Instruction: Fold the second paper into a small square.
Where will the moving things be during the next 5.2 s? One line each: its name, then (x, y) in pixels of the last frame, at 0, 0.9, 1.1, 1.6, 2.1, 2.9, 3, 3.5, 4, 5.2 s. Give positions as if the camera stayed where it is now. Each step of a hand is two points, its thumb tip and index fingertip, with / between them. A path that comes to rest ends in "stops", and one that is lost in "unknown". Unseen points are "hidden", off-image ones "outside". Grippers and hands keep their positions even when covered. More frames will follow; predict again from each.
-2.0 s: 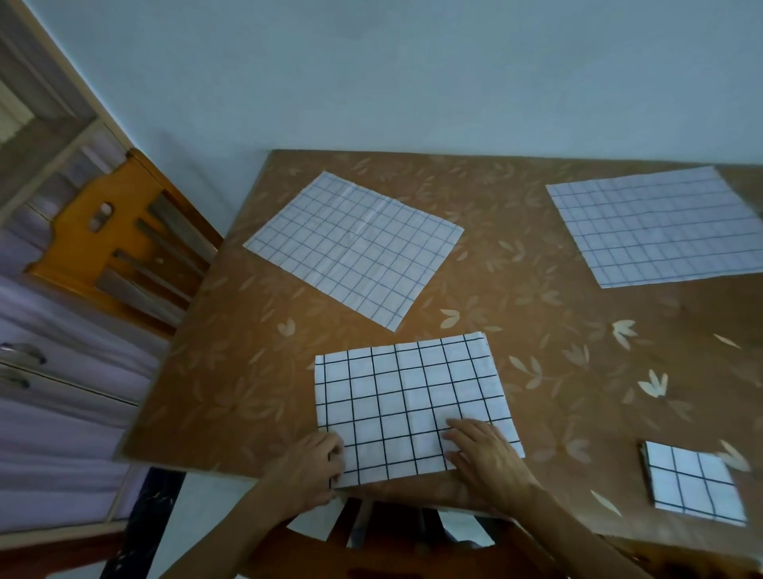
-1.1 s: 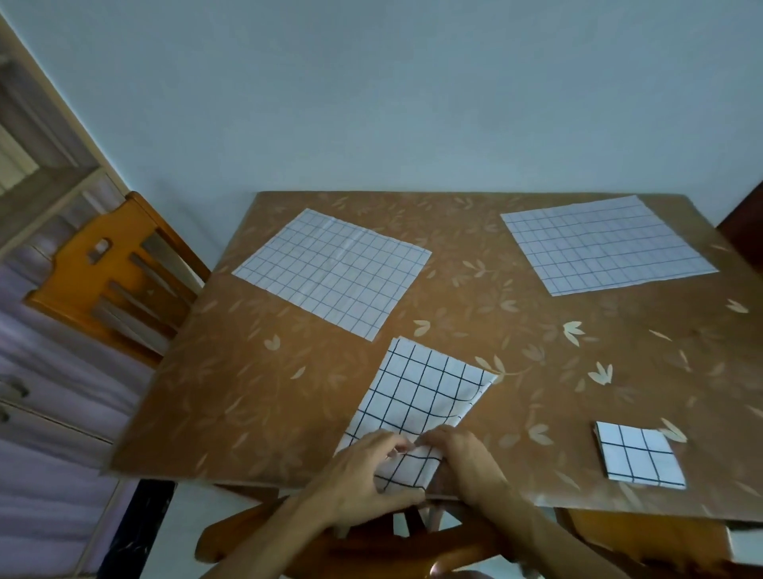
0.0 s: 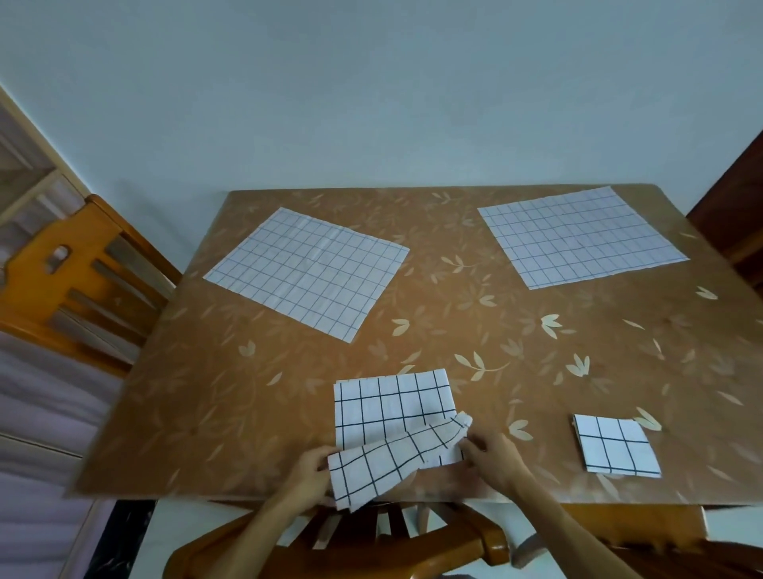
white grid-patterned cloth sheet: (398, 432) (393, 421) (395, 419) (394, 420) (395, 419) (395, 421) (395, 421) (395, 421) (397, 422) (377, 421)
left hand: (346, 467)/(351, 459) (342, 429)/(342, 447) (341, 438)/(340, 449) (338, 445)/(333, 453) (390, 444)/(391, 417) (384, 451)/(373, 409) (378, 453)/(368, 410) (380, 452)/(368, 412) (381, 452)/(370, 407) (384, 449)/(397, 436)
right hand: (462, 442)/(466, 459) (457, 422)/(463, 445) (459, 422)/(463, 446) (458, 423)/(462, 443) (458, 424)/(459, 443) (424, 412)/(440, 380) (435, 408)/(449, 379) (476, 439)/(472, 442) (462, 459)/(466, 474) (426, 465)/(418, 408)

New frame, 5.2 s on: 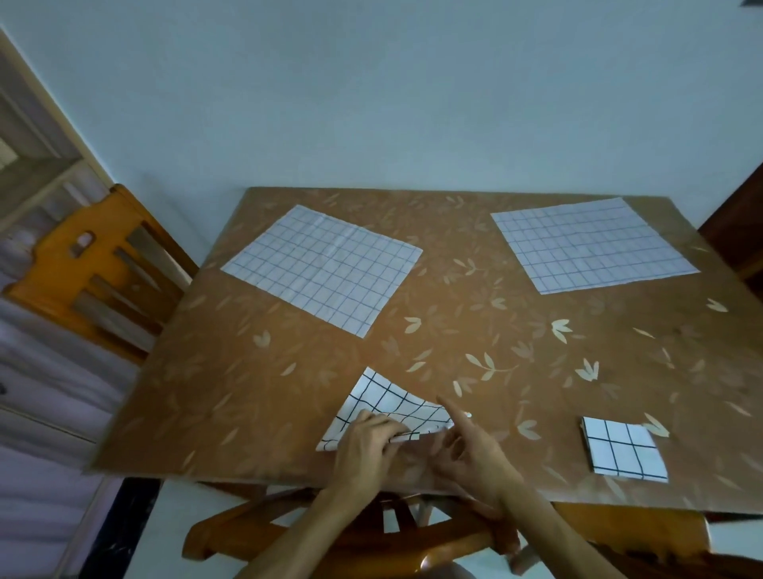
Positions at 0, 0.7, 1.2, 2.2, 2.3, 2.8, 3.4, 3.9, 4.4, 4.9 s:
white grid-patterned cloth sheet: (391, 412) (411, 427) (404, 427) (407, 414) (405, 412) (404, 413) (405, 413) (401, 412) stops
left hand: (397, 439)/(410, 427) (360, 431)/(383, 429) (360, 457)/(375, 432) (363, 426)/(366, 434) (363, 426)/(365, 435) (365, 425)/(358, 425) (384, 429)/(386, 399) (383, 427)/(383, 396) (386, 428)/(383, 394) (385, 399)/(378, 380)
right hand: (438, 456)/(432, 400) (460, 447)/(459, 444) (446, 438)/(439, 424) (446, 433)/(450, 411) (446, 425)/(450, 406) (446, 423)/(452, 408) (447, 419)/(457, 407) (400, 420)/(410, 390) (417, 410)/(430, 383) (409, 438)/(404, 415)

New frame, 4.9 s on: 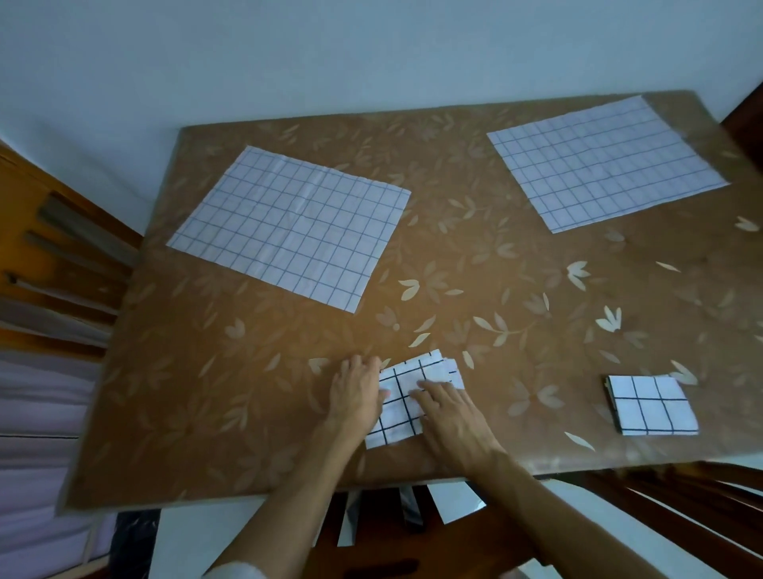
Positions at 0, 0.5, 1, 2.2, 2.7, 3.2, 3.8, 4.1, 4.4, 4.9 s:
left hand: (389, 387)/(379, 364) (390, 404)/(378, 412) (368, 418)/(366, 410) (379, 436)/(377, 430) (377, 423)/(371, 435) (413, 425)/(409, 387) (397, 440)/(383, 397) (399, 400)/(389, 384) (408, 406)/(398, 371) (378, 416)/(371, 381)
right hand: (423, 429)/(414, 402) (429, 458)/(415, 416) (449, 435)/(433, 423) (437, 410)/(433, 416) (433, 400)/(444, 391) (438, 397)/(447, 389) (423, 417)/(430, 382) (423, 420)/(430, 388) (409, 404)/(411, 368) (421, 408)/(429, 375)

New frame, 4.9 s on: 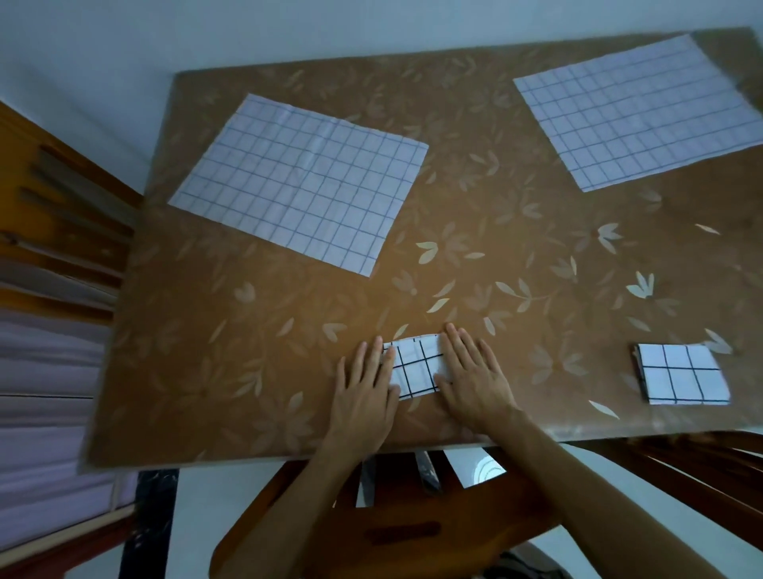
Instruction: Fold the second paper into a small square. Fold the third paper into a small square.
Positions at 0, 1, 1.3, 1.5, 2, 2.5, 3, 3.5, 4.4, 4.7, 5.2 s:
white grid-patterned cloth sheet: (304, 179) (304, 179) (304, 179) (304, 179) (304, 179) (304, 179) (304, 180) (243, 216) (180, 286) (153, 292) (175, 291)
left hand: (396, 382)/(388, 346) (253, 329)/(263, 325) (186, 308)/(199, 305) (147, 290)/(162, 288) (152, 256)/(167, 248) (225, 214)/(233, 190) (233, 207)/(228, 205) (188, 251)/(191, 253) (76, 344)/(80, 342) (41, 377)/(51, 352) (50, 309)/(59, 305)
right hand: (440, 374)/(448, 341) (341, 329)/(342, 324) (274, 322)/(281, 319) (229, 319)/(238, 316) (200, 273)/(216, 266) (269, 241)/(269, 220) (257, 223)/(275, 211) (200, 270)/(201, 265) (155, 358)/(137, 327) (117, 354)/(118, 353) (188, 323)/(204, 323)

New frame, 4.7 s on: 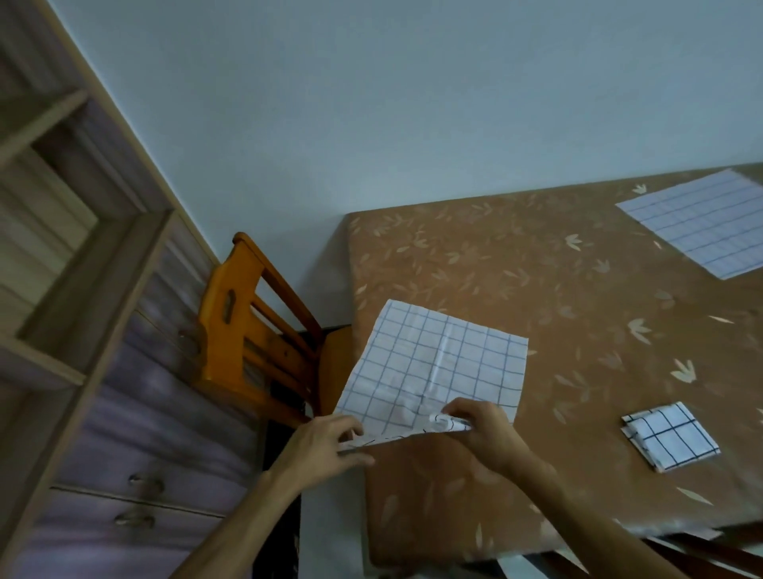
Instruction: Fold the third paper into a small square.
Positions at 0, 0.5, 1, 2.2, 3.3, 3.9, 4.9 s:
white grid-patterned cloth sheet: (435, 376) (440, 376) (444, 367) (451, 388) (456, 397) (452, 393) (447, 397)
left hand: (374, 457)/(364, 434) (351, 395)/(358, 391) (373, 344)/(371, 352) (388, 412)/(377, 400) (382, 435)/(365, 415) (376, 418)/(360, 407) (365, 419)/(360, 419)
right hand: (441, 430)/(442, 428) (495, 398)/(500, 399) (519, 382)/(528, 397) (546, 427)/(546, 423) (551, 451)/(550, 453) (539, 450)/(532, 433) (529, 419)/(538, 438)

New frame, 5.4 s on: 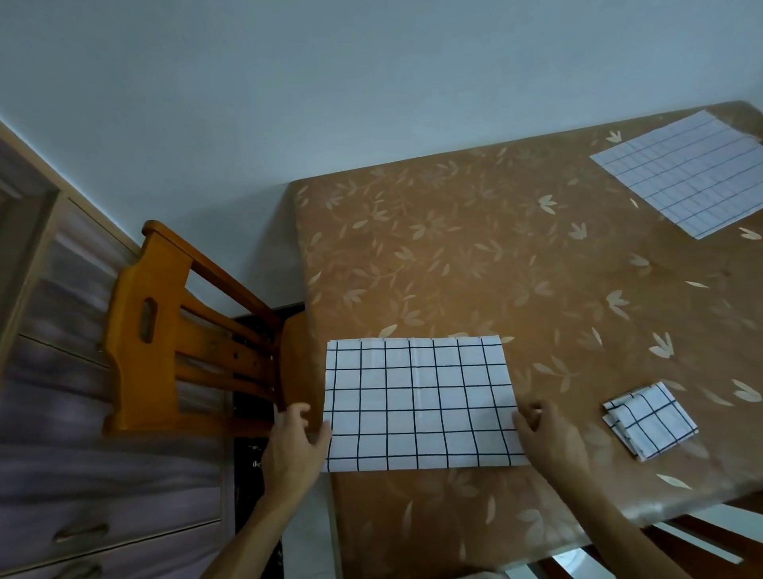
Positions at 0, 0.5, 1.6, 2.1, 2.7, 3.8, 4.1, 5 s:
white grid-patterned cloth sheet: (421, 402) (420, 399) (418, 402) (432, 411) (410, 437) (417, 434) stops
left hand: (328, 424)/(310, 412) (404, 422)/(395, 390) (445, 468)/(442, 453) (430, 486)/(449, 461) (391, 483)/(397, 478) (354, 468)/(355, 483) (369, 458)/(363, 450) (397, 456)/(370, 405)
right hand: (518, 416)/(528, 415) (420, 413)/(426, 384) (513, 479)/(502, 446) (474, 498)/(467, 484) (503, 481)/(508, 480) (482, 437)/(487, 419) (479, 433)/(485, 417) (432, 424)/(438, 383)

